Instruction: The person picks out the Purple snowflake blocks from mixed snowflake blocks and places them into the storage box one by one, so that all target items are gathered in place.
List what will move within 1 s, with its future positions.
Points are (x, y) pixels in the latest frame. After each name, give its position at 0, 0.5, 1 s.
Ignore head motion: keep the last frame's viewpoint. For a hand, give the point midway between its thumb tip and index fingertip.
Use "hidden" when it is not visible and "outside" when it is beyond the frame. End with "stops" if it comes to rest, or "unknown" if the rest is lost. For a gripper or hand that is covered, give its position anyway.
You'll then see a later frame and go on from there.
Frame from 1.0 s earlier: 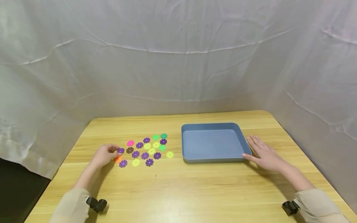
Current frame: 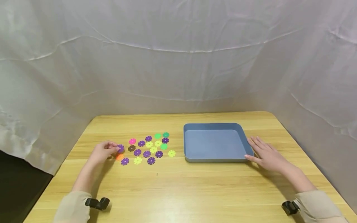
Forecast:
purple snowflake block: (120, 149) (127, 140) (150, 127)
left hand: (120, 148) (126, 140) (146, 127)

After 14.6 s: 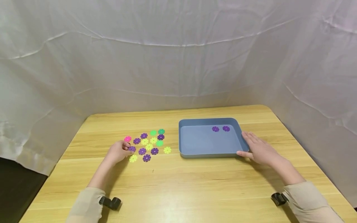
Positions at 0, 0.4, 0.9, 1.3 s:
purple snowflake block: (132, 149) (133, 149) (139, 142) hidden
left hand: (133, 151) (132, 148) (138, 142) unknown

